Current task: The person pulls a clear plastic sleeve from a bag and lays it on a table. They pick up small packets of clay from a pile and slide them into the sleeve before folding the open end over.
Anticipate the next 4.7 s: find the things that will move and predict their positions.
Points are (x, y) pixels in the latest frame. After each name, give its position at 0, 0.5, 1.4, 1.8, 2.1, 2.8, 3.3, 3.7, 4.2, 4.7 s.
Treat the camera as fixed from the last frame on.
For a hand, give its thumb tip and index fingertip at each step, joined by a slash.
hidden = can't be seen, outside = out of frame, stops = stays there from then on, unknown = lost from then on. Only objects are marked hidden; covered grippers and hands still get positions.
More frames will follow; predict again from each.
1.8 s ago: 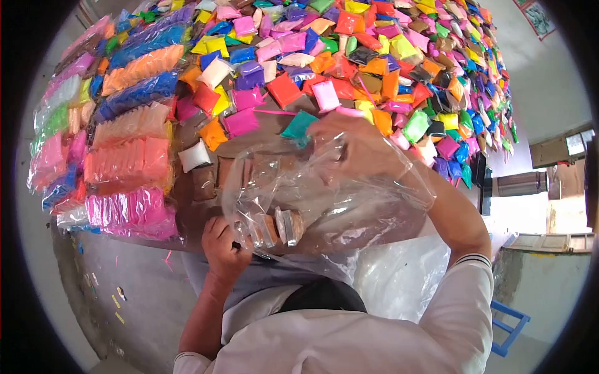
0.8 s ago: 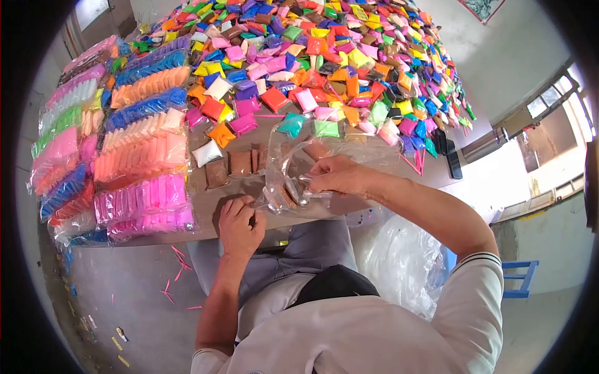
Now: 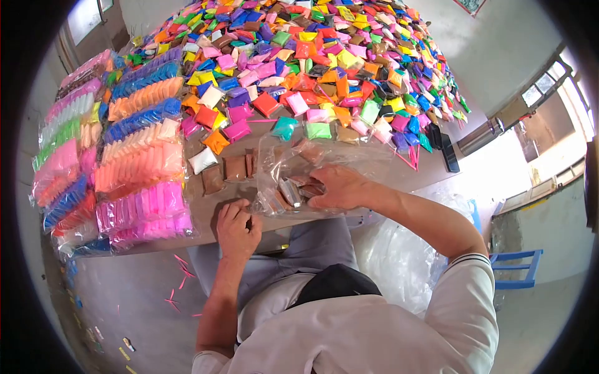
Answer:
right hand: (313, 205)/(318, 185) (316, 207)/(297, 179) (314, 180)/(306, 149) (308, 176)/(314, 177) (308, 176)/(314, 177) (321, 165)/(328, 168) (318, 181)/(322, 178) (318, 182)/(321, 175) (403, 109)/(387, 111) (325, 139)/(316, 134)

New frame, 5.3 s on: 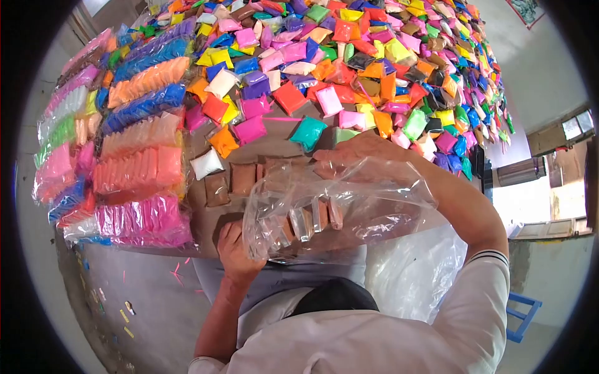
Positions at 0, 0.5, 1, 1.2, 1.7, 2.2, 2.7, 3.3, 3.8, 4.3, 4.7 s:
clear plastic sleeve: (328, 208) (335, 207) (332, 196) (331, 195) (334, 198) stops
brown clay packet: (326, 166) (318, 142) (278, 168) (277, 171) (305, 128) (427, 238) (344, 202) (350, 203) (348, 197) stops
right hand: (339, 178)/(333, 169) (325, 161)/(319, 142) (289, 185)/(272, 154) (288, 194)/(261, 173) (299, 141)/(294, 119) (420, 265)/(400, 221) (338, 219)/(338, 191) (350, 222)/(348, 185) (352, 208)/(354, 191) (352, 215)/(359, 202) (357, 199)/(365, 197)

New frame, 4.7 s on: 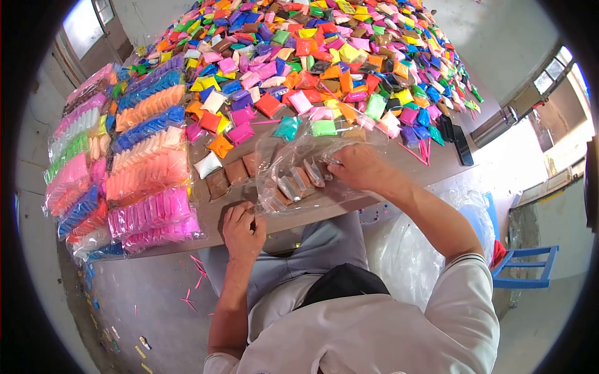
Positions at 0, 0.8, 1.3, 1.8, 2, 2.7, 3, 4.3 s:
clear plastic sleeve: (314, 171) (312, 172) (305, 172) (304, 182) (301, 182) (303, 177) (306, 174) (310, 168)
brown clay packet: (253, 165) (253, 165) (253, 165) (253, 165) (253, 165) (253, 162) (261, 58) (342, 151)
right hand: (334, 166)/(342, 167) (339, 97)/(331, 88) (291, 143)/(286, 133) (282, 172)/(275, 148) (285, 164)/(273, 150) (264, 160)/(239, 155) (259, 76)/(241, 55) (344, 158)/(350, 148)

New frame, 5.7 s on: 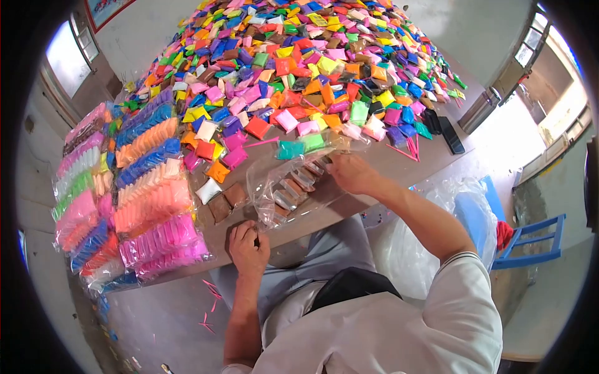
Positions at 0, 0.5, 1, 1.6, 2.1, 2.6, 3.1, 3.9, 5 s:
brown clay packet: (220, 207) (220, 207) (220, 207) (220, 207) (220, 207) (220, 207) (220, 207) (220, 207) (359, 193)
brown clay packet: (236, 194) (236, 194) hidden hidden (342, 198) (335, 152) stops
left hand: (259, 233)/(256, 231) (259, 232)/(257, 232) (266, 232)/(250, 216) (266, 234)/(249, 219) (261, 232)/(257, 231) (260, 233)/(257, 231) (261, 233)/(257, 233) (264, 236)/(254, 224) (260, 232)/(256, 233)
right hand: (327, 167)/(333, 165) (406, 211)/(387, 223) (220, 216)/(213, 199) (227, 212)/(228, 202) (333, 203)/(335, 190) (339, 156)/(342, 153) (341, 156)/(340, 157) (229, 250)/(217, 238) (348, 204)/(350, 198)

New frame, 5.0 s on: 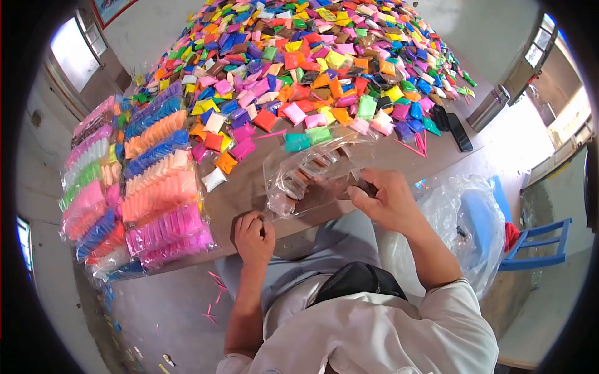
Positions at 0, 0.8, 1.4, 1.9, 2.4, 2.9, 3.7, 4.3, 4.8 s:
clear plastic sleeve: (311, 173) (307, 174) (307, 173) (302, 173) (305, 170) (305, 171) (300, 173) (299, 189) (302, 190)
brown clay packet: (363, 185) (325, 169) (305, 173) (298, 175) (304, 173) hidden hidden hidden hidden
left hand: (265, 223)/(262, 224) (264, 224)/(262, 224) (265, 224)/(262, 224) (264, 224)/(261, 224) (264, 224)/(262, 224) (264, 223)/(262, 224) (264, 223)/(262, 225) (239, 215)/(240, 217) (246, 208)/(247, 210)
right hand: (352, 196)/(354, 190) (322, 174)/(325, 164) (314, 177)/(319, 172) (308, 172)/(313, 167) (337, 188)/(331, 180) (396, 153)/(390, 144) (355, 141)/(353, 143) (352, 159)/(349, 159) (337, 192)/(335, 175)

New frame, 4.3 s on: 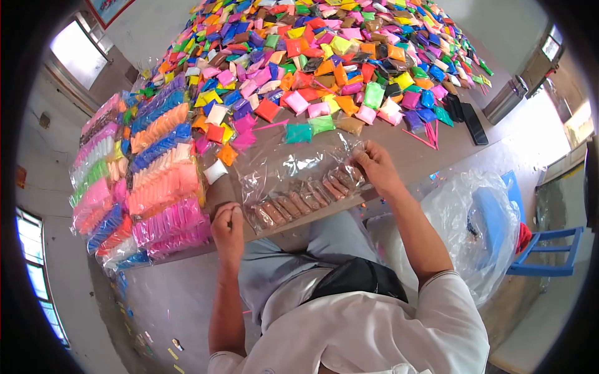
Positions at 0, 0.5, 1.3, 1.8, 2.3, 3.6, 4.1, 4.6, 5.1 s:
left hand: (236, 209)/(238, 210) (244, 201)/(246, 203) (243, 197)/(247, 207) (248, 168)/(248, 180) (232, 157)/(235, 171) (281, 184)/(275, 188) stops
right hand: (355, 151)/(352, 151) (332, 189)/(329, 172) (267, 221)/(266, 187) (268, 223)/(264, 191) (269, 221)/(270, 197) (330, 157)/(331, 157) (331, 146)/(334, 150) (344, 135)/(339, 140) (335, 162)/(339, 155)

